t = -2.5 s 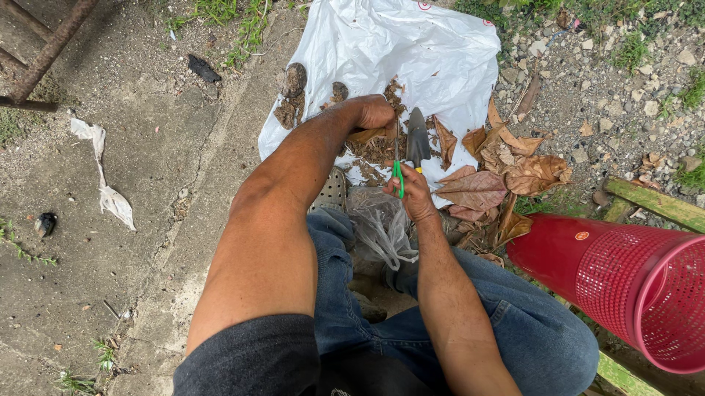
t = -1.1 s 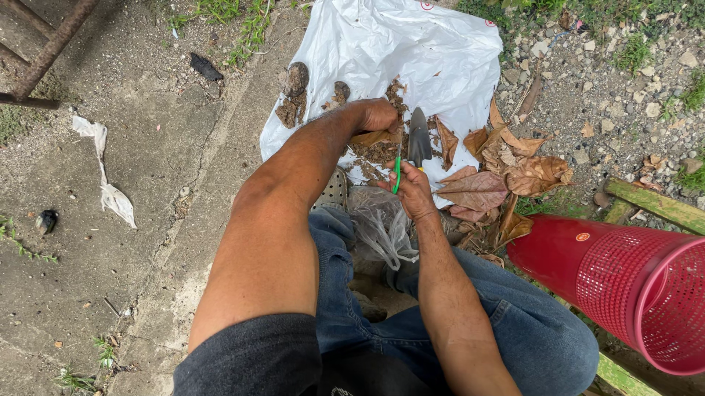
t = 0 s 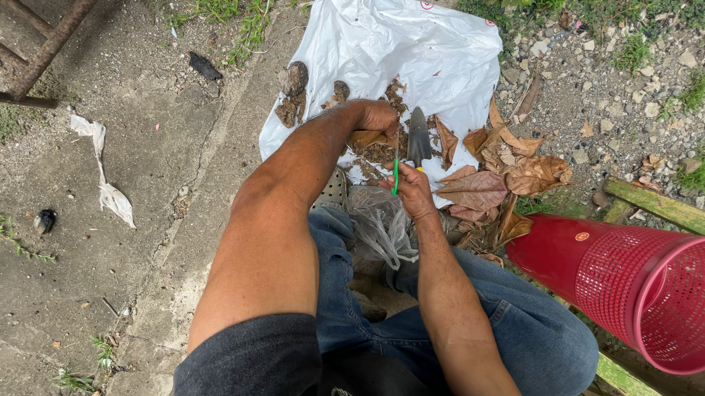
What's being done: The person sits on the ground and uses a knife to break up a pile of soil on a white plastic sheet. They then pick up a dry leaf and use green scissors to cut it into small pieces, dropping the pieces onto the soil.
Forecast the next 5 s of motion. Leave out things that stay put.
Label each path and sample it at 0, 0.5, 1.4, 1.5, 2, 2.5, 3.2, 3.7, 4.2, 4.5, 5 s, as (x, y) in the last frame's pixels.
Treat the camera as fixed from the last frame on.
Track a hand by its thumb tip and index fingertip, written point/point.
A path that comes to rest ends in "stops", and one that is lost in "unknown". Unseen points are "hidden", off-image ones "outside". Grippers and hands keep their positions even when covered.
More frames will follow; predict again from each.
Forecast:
left hand: (390, 139)/(388, 138) (390, 130)/(385, 132) (392, 126)/(381, 128) (392, 126)/(381, 127) (392, 124)/(383, 127) (391, 126)/(386, 128) (389, 132)/(381, 133) (383, 139)/(380, 141) (379, 140)/(379, 141) (378, 140)/(386, 139) (381, 146)/(378, 143)

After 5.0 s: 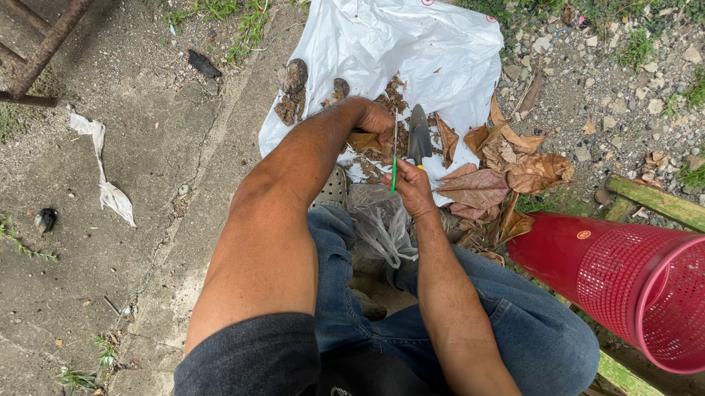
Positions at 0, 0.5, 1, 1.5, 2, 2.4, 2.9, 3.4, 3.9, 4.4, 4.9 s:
green-handled scissors: (394, 155) (397, 159) (394, 160) (393, 160) (393, 155) (404, 150) (396, 140) (421, 119) (446, 113) (403, 134) (406, 132)
dry brown leaf: (366, 141) (368, 134) (365, 133) (366, 131) (367, 137) (367, 133) (355, 162) (391, 135) (405, 111) (391, 91) (384, 94)
left hand: (382, 144)/(379, 141) (384, 128)/(374, 126) (384, 127)/(369, 126) (379, 125)/(370, 125) (384, 136)/(375, 131) (387, 132)/(374, 131) (378, 163)/(379, 152) (389, 159)/(391, 126) (399, 124)/(411, 112) (390, 97)/(387, 95) (388, 93)/(380, 101)
right hand: (387, 173)/(385, 161) (393, 178)/(388, 161) (390, 180)/(385, 163) (386, 179)/(384, 165) (384, 172)/(382, 161) (391, 166)/(391, 151) (385, 162)/(387, 143) (402, 137)/(402, 127) (427, 129)/(424, 122) (389, 159)/(395, 135) (397, 152)/(391, 138)

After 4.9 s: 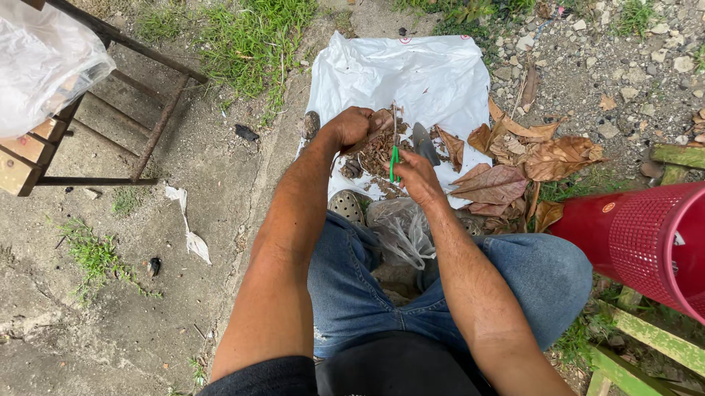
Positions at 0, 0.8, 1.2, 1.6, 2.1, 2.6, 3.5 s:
green-handled scissors: (395, 145) (384, 146) (382, 150) (380, 153) stops
dry brown leaf: (379, 121) (372, 122) (376, 125) (371, 127) (373, 128) (375, 129) (376, 135)
left hand: (380, 119)/(379, 128) (375, 119)/(375, 128) (376, 123)/(374, 128) (373, 123)/(371, 130) (375, 124)/(370, 131) (375, 123)/(366, 135) (372, 133)/(373, 133)
right hand: (387, 163)/(388, 154) (376, 164)/(375, 164) (374, 169)/(372, 167) (376, 168)/(375, 166) (374, 169)/(377, 173) (374, 174)/(374, 174) (378, 169)/(375, 170)

